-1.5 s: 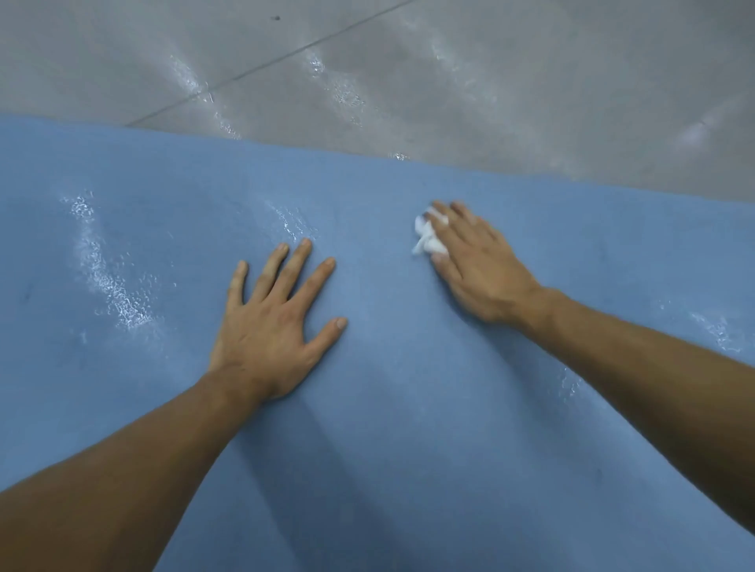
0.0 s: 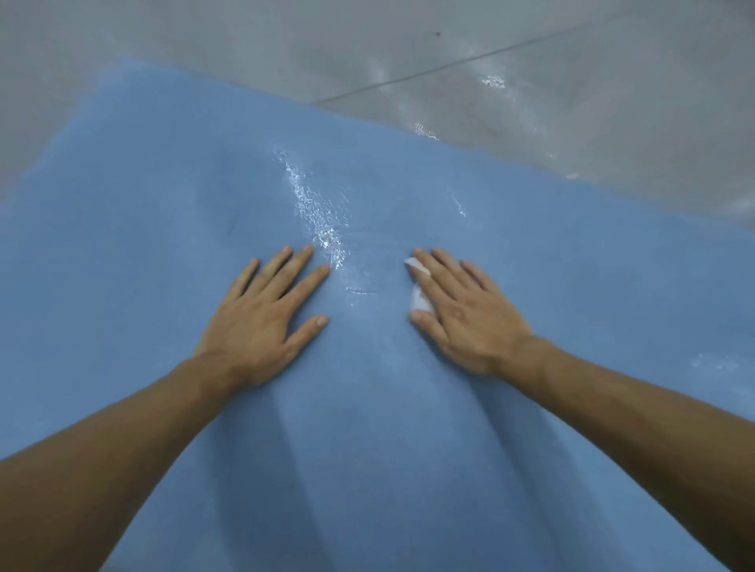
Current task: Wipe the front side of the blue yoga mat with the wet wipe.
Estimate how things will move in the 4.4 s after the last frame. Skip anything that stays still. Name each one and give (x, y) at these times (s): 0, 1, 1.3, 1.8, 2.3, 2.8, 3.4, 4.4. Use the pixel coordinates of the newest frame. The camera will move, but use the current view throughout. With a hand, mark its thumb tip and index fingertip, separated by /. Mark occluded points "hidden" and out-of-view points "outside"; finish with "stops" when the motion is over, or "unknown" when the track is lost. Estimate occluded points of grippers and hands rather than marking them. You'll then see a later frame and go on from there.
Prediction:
white wet wipe: (420, 285) (308, 464) (390, 313) (373, 467) (396, 365) (312, 309) (309, 273) (336, 196)
left hand: (322, 312)/(323, 263) (272, 385)/(274, 333) (276, 396)/(275, 341) (321, 423)/(321, 367) (393, 364)/(393, 349) (254, 289)/(255, 275) (356, 308)/(339, 260) (359, 247)/(341, 195)
right hand: (417, 310)/(417, 263) (339, 505)/(305, 449) (394, 329)/(394, 286) (414, 498)/(373, 462) (392, 349)/(410, 343) (440, 300)/(443, 316) (493, 271)/(502, 234) (493, 268)/(503, 230)

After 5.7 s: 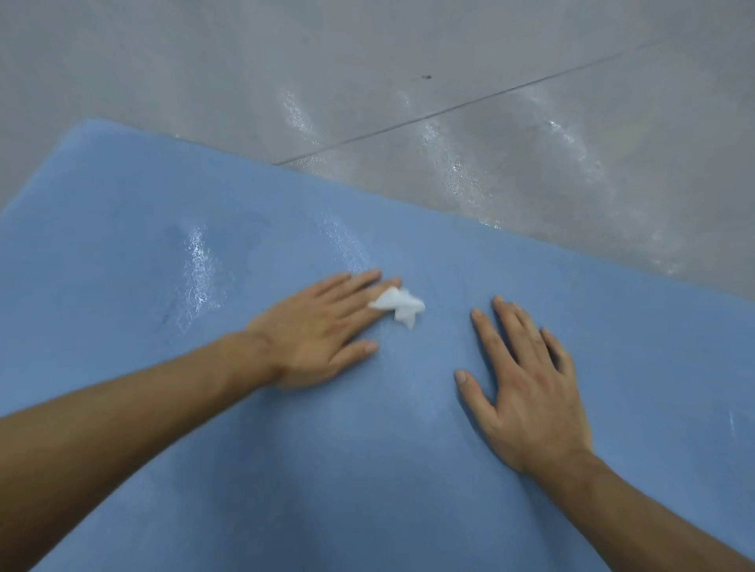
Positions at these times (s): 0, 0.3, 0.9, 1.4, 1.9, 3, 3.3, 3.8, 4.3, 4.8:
white wet wipe: (399, 304) (382, 189) (379, 333) (324, 188) (354, 313) (202, 326) (45, 382) (226, 556) (3, 538) outside
left hand: (372, 337)/(394, 288) (374, 221)/(378, 183) (342, 371)/(372, 323) (323, 238)/(321, 202) (321, 355)/(339, 303) (186, 394)/(195, 327) (82, 461)/(69, 389) outside/(215, 552) outside/(25, 543) outside
right hand: (467, 371)/(484, 314) (467, 370)/(483, 313) (467, 371)/(484, 314) (467, 370)/(484, 313) (467, 370)/(484, 313) (447, 369)/(480, 311) (340, 425)/(374, 351) (253, 477)/(260, 409) stops

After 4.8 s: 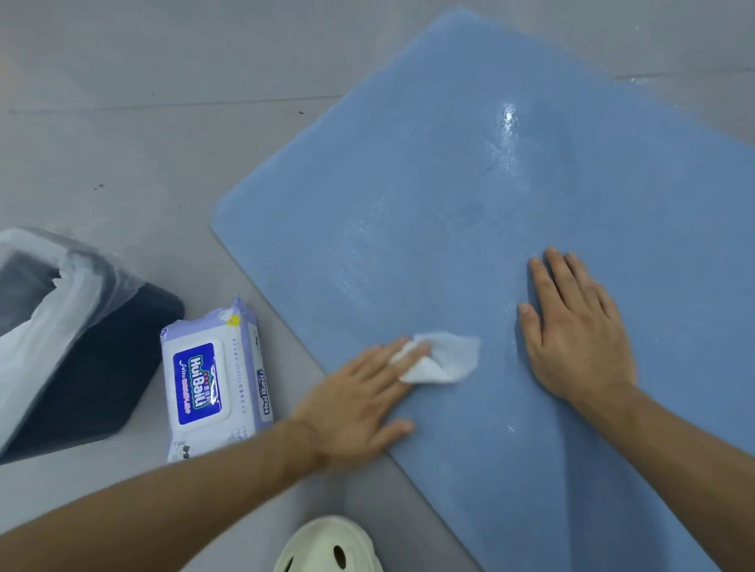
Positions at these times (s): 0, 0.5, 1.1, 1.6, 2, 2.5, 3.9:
white wet wipe: (439, 357) (426, 321) (357, 249) (468, 316) (315, 173) (478, 255) (358, 115)
left hand: (412, 418)/(421, 358) (412, 393)/(416, 332) (355, 297)/(353, 253) (441, 370)/(455, 319) (323, 201)/(311, 171) (455, 309)/(468, 265) (361, 139)/(346, 120)
right hand: (531, 304)/(547, 261) (532, 304)/(549, 262) (531, 305)/(548, 261) (536, 305)/(547, 262) (531, 295)/(551, 247) (545, 280)/(561, 238) (544, 281)/(564, 237)

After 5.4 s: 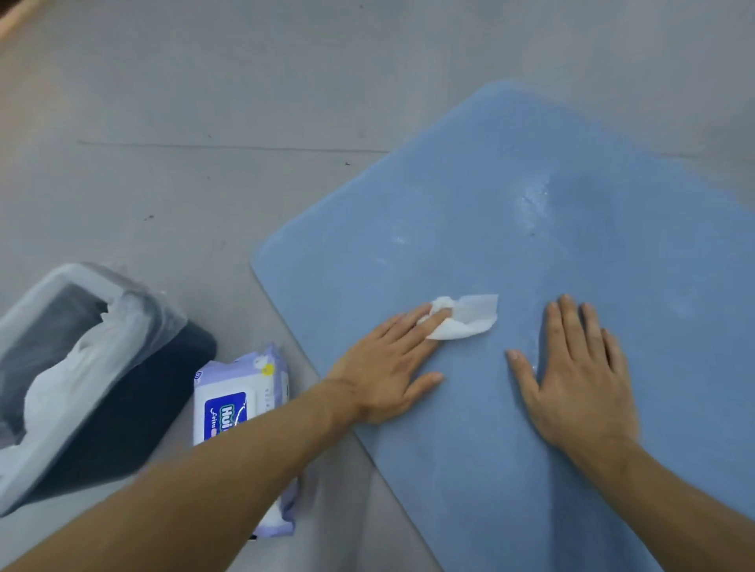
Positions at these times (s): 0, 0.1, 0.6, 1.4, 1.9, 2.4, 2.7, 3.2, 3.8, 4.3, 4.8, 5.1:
white wet wipe: (461, 316) (406, 283) (330, 259) (443, 252) (522, 306) (550, 367) (579, 376) (415, 218) (516, 245) (464, 184) (544, 212) (508, 158)
left hand: (438, 370)/(443, 317) (392, 328)/(387, 286) (355, 299)/(343, 257) (452, 293)/(433, 252) (502, 354)/(504, 306) (536, 440)/(550, 383) (540, 424)/(553, 369) (422, 255)/(397, 221) (532, 291)/(524, 245) (472, 211)/(461, 178) (536, 250)/(548, 213) (518, 184)/(501, 158)
right hand: (519, 351)/(562, 308) (519, 351)/(561, 308) (521, 350)/(564, 308) (610, 373)/(635, 329) (662, 378)/(670, 334) (660, 378)/(675, 335) (670, 379)/(678, 337) (665, 379)/(677, 337) (661, 372)/(679, 326) (677, 277)/(704, 246) stops

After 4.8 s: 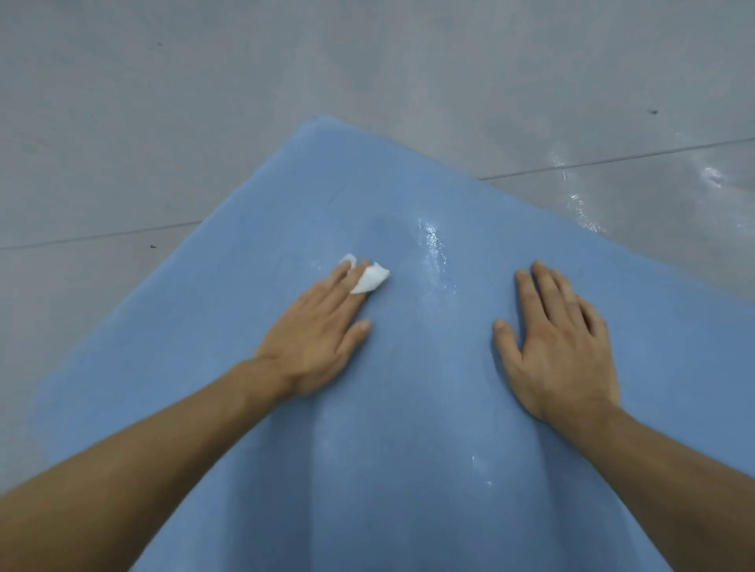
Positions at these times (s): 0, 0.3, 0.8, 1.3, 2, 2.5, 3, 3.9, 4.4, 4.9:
white wet wipe: (367, 275) (325, 213) (375, 230) (384, 203) (338, 153) (429, 202) (351, 132) (336, 136) (410, 183) (321, 157)
left hand: (366, 322)/(374, 273) (338, 244)/(325, 210) (372, 268)/(379, 226) (389, 238)/(386, 198) (352, 179)/(335, 152) (423, 233)/(434, 194) (364, 157)/(351, 132) (353, 159)/(336, 141) (405, 215)/(414, 177) (335, 181)/(320, 157)

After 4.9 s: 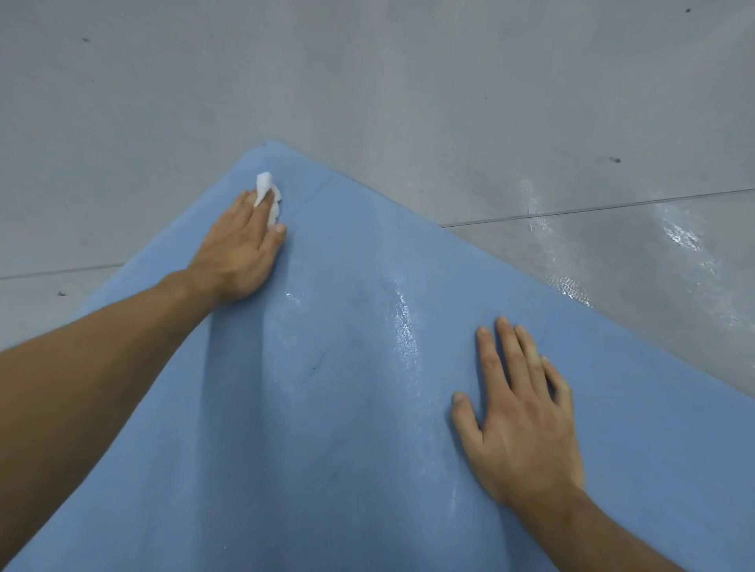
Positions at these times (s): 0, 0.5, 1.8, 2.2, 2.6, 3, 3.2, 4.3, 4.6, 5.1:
white wet wipe: (267, 195) (347, 271) (333, 272) (239, 238) (339, 348) (215, 287) (215, 290) (246, 390) (228, 404) (203, 433)
left hand: (281, 223)/(266, 192) (342, 324)/(357, 271) (336, 338)/(346, 276) (248, 292)/(239, 241) (328, 425)/(341, 353) (203, 337)/(197, 286) (224, 356)/(219, 293) (260, 475)/(264, 398) (204, 485)/(219, 408) (215, 528)/(226, 445)
right hand: (465, 393)/(489, 335) (460, 390)/(488, 335) (445, 387)/(486, 332) (423, 398)/(484, 346) (427, 395)/(472, 353) (387, 460)/(446, 393) (389, 461)/(448, 396) (386, 466)/(447, 400) (384, 467)/(445, 399) (360, 488)/(418, 426)

